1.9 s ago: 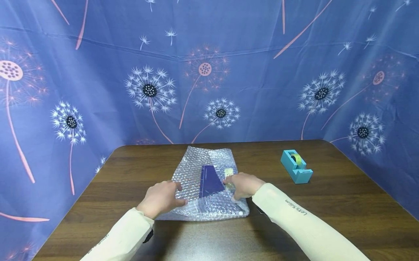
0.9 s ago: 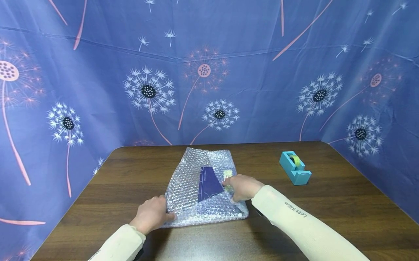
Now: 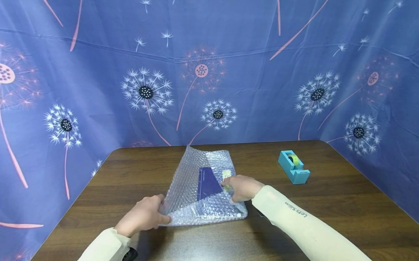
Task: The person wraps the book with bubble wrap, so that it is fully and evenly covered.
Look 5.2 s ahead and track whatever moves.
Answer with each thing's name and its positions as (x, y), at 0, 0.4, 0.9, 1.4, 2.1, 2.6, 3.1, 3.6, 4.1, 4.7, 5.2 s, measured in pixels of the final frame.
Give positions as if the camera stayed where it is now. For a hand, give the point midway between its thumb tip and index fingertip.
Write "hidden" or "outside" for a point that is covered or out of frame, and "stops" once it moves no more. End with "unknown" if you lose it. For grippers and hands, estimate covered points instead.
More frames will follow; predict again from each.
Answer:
sheet of clear bubble wrap: (203, 189) (208, 189) (216, 187) (218, 185) (218, 183) (218, 185) (219, 186) (219, 186) (220, 191) (221, 196) (222, 199)
dark blue book: (215, 188) (215, 188) (215, 188) (215, 188) (215, 188) (215, 188) (215, 188) (220, 189) (221, 194) (222, 200) (223, 203)
left hand: (171, 217) (179, 210) (202, 202) (216, 209) (233, 216) (235, 215) (223, 198) (221, 199) (222, 205) (226, 203) (230, 207)
right hand: (232, 196) (232, 195) (231, 195) (230, 189) (228, 193) (230, 197) (230, 198) (230, 198) (231, 203) (233, 208) (234, 212)

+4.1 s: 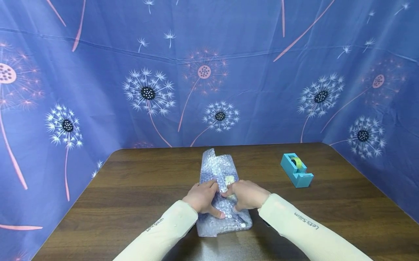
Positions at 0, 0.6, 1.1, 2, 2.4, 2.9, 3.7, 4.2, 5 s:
sheet of clear bubble wrap: (222, 194) (223, 199) (224, 203) stops
dark blue book: (223, 198) (224, 203) (225, 206) stops
left hand: (224, 208) (228, 206) (232, 210) (231, 212) (231, 211) (232, 211) (233, 211) (237, 213) unknown
right hand: (233, 206) (235, 212) (236, 215) (244, 219) (241, 222) (229, 230) (234, 232) (238, 191) (237, 163)

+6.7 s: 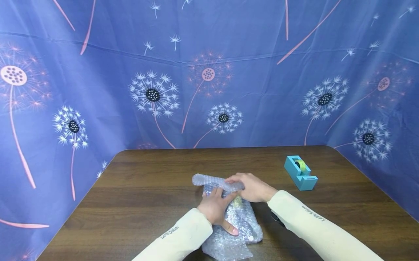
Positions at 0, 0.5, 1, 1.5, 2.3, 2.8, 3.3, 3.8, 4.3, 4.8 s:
left hand: (242, 214) (238, 216) (237, 212) (238, 213) (234, 218) (234, 215) (239, 212) (240, 209) stops
right hand: (237, 189) (240, 190) (241, 192) (248, 194) (242, 205) (242, 205) (242, 204) (241, 198) (253, 190) (306, 171)

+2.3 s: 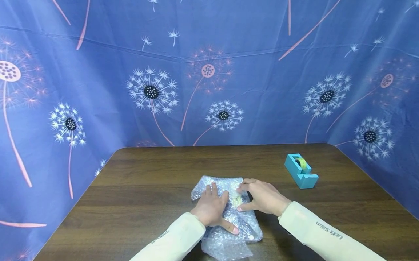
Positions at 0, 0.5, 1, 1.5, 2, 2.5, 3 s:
left hand: (234, 217) (234, 214) (238, 211) (240, 208) stops
right hand: (242, 203) (242, 204) (242, 203) (241, 196) (253, 188) (306, 170) (319, 173)

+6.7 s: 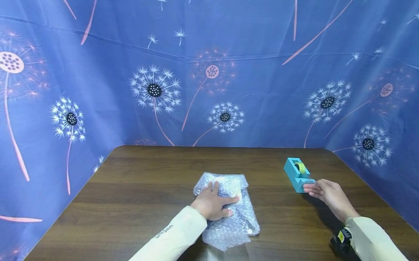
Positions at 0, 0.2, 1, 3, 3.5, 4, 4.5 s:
strip of clear tape: hidden hidden hidden (307, 197) (284, 194) (246, 186) (219, 176)
right hand: (319, 184) (321, 184) (322, 186) (314, 202) (294, 200) (258, 192) (229, 179)

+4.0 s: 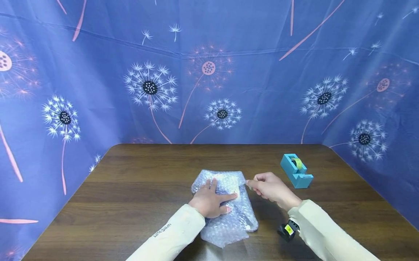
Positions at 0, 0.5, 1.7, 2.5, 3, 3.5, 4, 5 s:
strip of clear tape: (244, 183) (217, 173) (229, 190) (227, 190) (227, 187) (228, 187) (228, 189) hidden
right hand: (256, 188) (226, 176) (237, 194) (237, 194) (236, 192) (236, 192) (238, 195) (243, 200)

